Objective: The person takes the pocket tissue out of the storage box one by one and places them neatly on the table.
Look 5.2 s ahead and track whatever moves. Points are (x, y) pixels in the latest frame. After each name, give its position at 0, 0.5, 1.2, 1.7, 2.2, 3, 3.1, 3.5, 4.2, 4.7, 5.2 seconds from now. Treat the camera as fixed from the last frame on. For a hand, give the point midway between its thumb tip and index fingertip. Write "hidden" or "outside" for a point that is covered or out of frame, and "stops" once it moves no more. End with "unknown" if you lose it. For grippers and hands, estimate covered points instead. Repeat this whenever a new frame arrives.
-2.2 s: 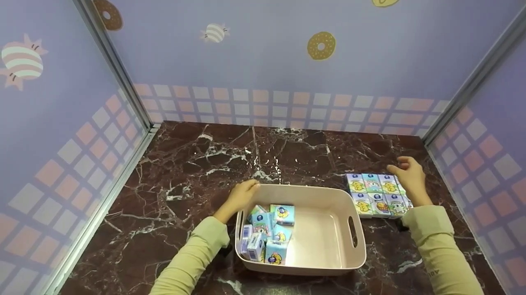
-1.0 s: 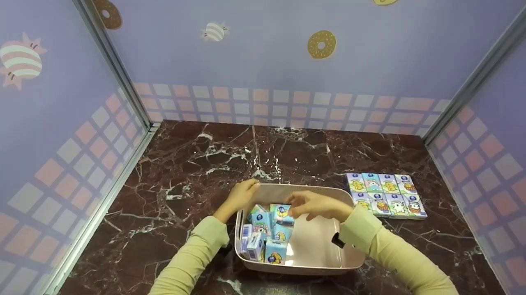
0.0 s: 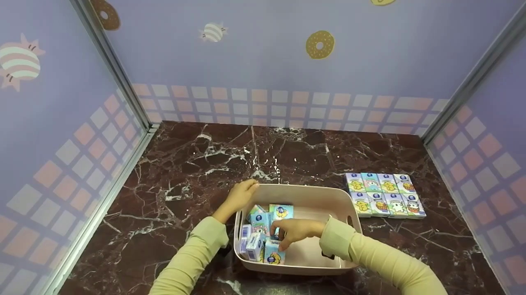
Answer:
blue tissue pack with yellow cartoon: (275, 253) (278, 244) (297, 205) (330, 187) (361, 187) (369, 220) (369, 223) stops
right hand: (273, 240) (276, 229) (300, 194) (332, 173) (359, 171) (361, 203) (360, 207) (361, 212) (360, 224) (361, 219) (354, 182)

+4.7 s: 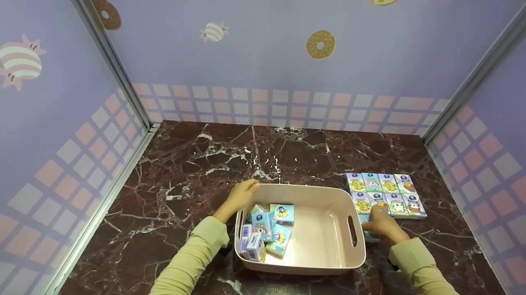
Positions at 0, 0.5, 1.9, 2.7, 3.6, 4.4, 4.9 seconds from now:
blue tissue pack with yellow cartoon: (279, 240) (279, 240) (279, 240) (278, 249) (278, 257) (295, 241) (318, 206)
right hand: (362, 218) (355, 182) (282, 220) (279, 234) (286, 252) (287, 227) (304, 192)

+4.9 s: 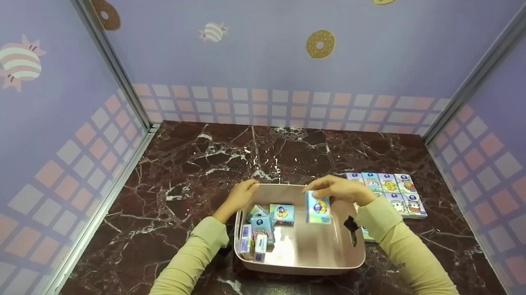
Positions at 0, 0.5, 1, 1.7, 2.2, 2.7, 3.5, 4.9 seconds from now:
blue tissue pack with yellow cartoon: (318, 206) (348, 197) (370, 201) (386, 219) (387, 226) stops
right hand: (304, 192) (334, 180) (356, 183) (372, 202) (375, 209) (382, 207) (384, 220) (346, 184)

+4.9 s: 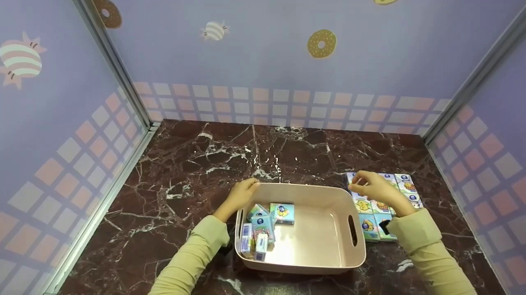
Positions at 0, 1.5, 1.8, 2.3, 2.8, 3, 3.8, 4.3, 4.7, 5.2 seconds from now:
teal tissue pack with pink and white cartoon: (262, 228) (262, 228) (262, 228) (262, 230) (266, 226) (270, 220) (312, 191) (350, 188) (381, 189) (399, 206)
right hand: (346, 183) (268, 209) (266, 212) (263, 219) (267, 214) (271, 205) (309, 175) (347, 169) (379, 171) (397, 188)

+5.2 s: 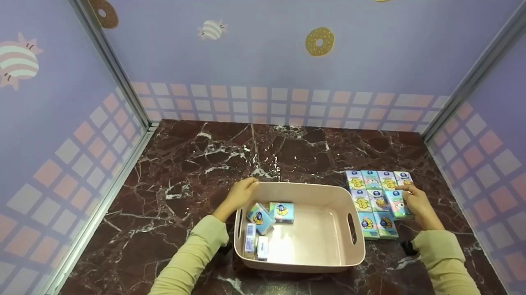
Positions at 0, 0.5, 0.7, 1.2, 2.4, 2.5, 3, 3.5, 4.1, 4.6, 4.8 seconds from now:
teal tissue pack with pink and white cartoon: (398, 204) (403, 219) (404, 222) stops
right hand: (397, 186) (405, 202) (406, 205) (407, 208) unknown

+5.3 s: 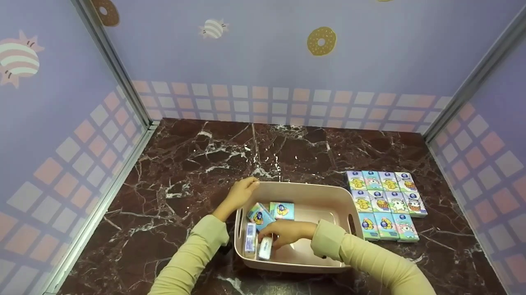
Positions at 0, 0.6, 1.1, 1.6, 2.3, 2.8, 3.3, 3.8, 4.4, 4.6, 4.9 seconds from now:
lavender tissue pack with yellow cartoon: (265, 247) (277, 221) (292, 198) (320, 183) (362, 179) (379, 189) (396, 198) (415, 209) (423, 219) (425, 222) (426, 224)
right hand: (264, 242) (274, 211) (288, 185) (317, 169) (360, 165) (376, 173) (396, 182) (417, 194) (428, 205) stops

